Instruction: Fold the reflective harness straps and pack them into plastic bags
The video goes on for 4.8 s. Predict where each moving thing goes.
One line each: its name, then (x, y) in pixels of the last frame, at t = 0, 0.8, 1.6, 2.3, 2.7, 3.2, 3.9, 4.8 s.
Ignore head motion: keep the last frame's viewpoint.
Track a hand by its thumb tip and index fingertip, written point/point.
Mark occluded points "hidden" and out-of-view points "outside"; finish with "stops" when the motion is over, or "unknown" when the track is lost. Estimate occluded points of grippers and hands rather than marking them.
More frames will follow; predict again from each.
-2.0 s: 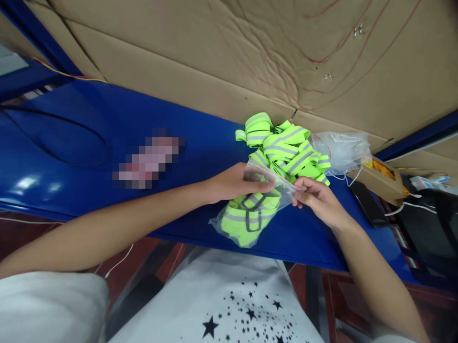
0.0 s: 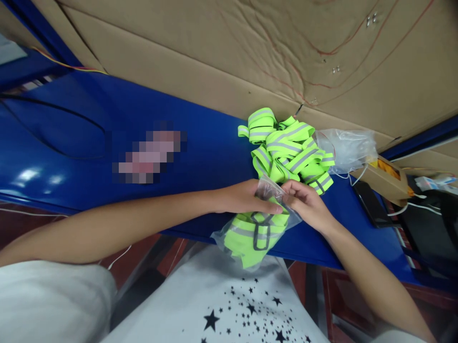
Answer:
clear plastic bag with folded green harness: (256, 227) (257, 232) (254, 234) (284, 186) (223, 107) (213, 124) stops
neon green reflective harness with black buckle: hidden hidden hidden hidden (315, 177) (315, 177) (326, 168) (277, 193)
left hand: (287, 214)/(281, 211) (290, 208)/(283, 210) (286, 214)/(272, 217) (273, 206)/(280, 172) (214, 120)/(218, 101) (256, 164)/(264, 148) (264, 195)/(274, 188) (264, 206)/(276, 181)
right hand: (280, 196)/(283, 201) (281, 197)/(287, 202) (279, 196)/(283, 197) (332, 167)/(321, 167) (329, 160)/(323, 156) (318, 168)/(319, 174) (331, 167)/(339, 157) (274, 218)/(261, 224)

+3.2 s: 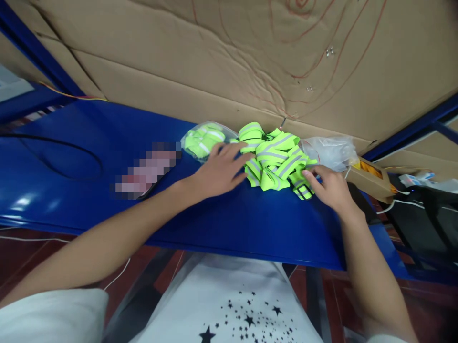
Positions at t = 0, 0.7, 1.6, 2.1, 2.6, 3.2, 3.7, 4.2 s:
neon green reflective harness with black buckle: (303, 182) (311, 172) (266, 199) (268, 208) (277, 208) (272, 213) (270, 219) (263, 220)
left hand: (246, 173)/(253, 158) (256, 202)/(265, 195) (255, 212)/(265, 187) (266, 197)/(270, 179) (260, 224)/(279, 166) (270, 213)/(280, 182) (275, 234)/(280, 209) (274, 225)/(278, 200)
right hand: (303, 174)/(306, 178) (315, 171)/(321, 162) (266, 223)/(253, 229) (275, 207)/(271, 183) (284, 195)/(288, 184) (289, 208)/(279, 215) (283, 210)/(283, 196) (287, 205)/(283, 215)

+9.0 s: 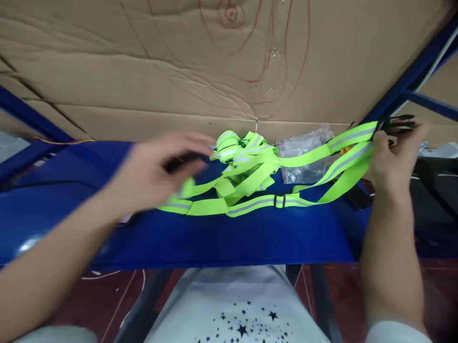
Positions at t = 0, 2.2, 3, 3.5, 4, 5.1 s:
neon green reflective harness with black buckle: (250, 191) (254, 197) (258, 191) (258, 187) (258, 185) (248, 196)
left hand: (202, 157)/(210, 147) (257, 231)/(278, 224) (222, 179)/(220, 157) unknown
right hand: (376, 138)/(396, 125) (390, 137)/(386, 134) unknown

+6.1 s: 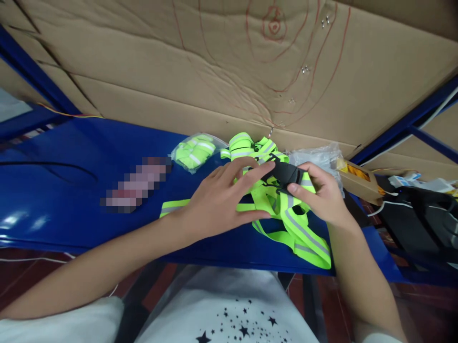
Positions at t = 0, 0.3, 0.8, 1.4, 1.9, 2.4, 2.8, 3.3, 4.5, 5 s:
neon green reflective harness with black buckle: (276, 202) (277, 198) (260, 205) (261, 210) (263, 211) (252, 210) (245, 217) (242, 216) (245, 203) (243, 201)
left hand: (266, 207)/(271, 163) (268, 198)/(272, 162) (261, 193)/(256, 188) (259, 209)/(263, 195) (269, 209)/(272, 195) (269, 200)/(272, 182) (268, 199)/(270, 188) (263, 219)/(272, 205) (263, 216)/(270, 213) (259, 212)/(264, 211)
right hand: (285, 186)/(290, 180) (297, 168)/(287, 163) (269, 203)/(256, 177) (291, 196)/(283, 197) (276, 182)/(268, 188) (258, 186)/(258, 153) (238, 174)/(244, 172) (241, 156)/(250, 163) (249, 156)/(250, 173) (247, 160)/(243, 163)

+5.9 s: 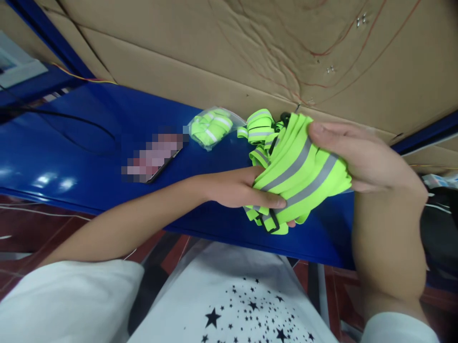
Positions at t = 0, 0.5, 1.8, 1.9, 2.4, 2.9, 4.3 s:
neon green reflective harness with black buckle: (295, 174) (274, 180) (266, 185) (262, 186) (264, 182) (261, 186) (277, 156)
left hand: (297, 210)/(300, 222) (289, 188)/(289, 192) (288, 197)/(296, 184) (288, 199)/(293, 189) (288, 183)/(289, 177) (285, 189)/(287, 188) (293, 183)/(290, 172)
right hand: (301, 124)/(286, 144) (262, 173)/(268, 164) (298, 119)/(269, 159) (276, 161)/(259, 150) (261, 170)/(258, 141) (253, 167)/(254, 145) (284, 152)/(275, 112)

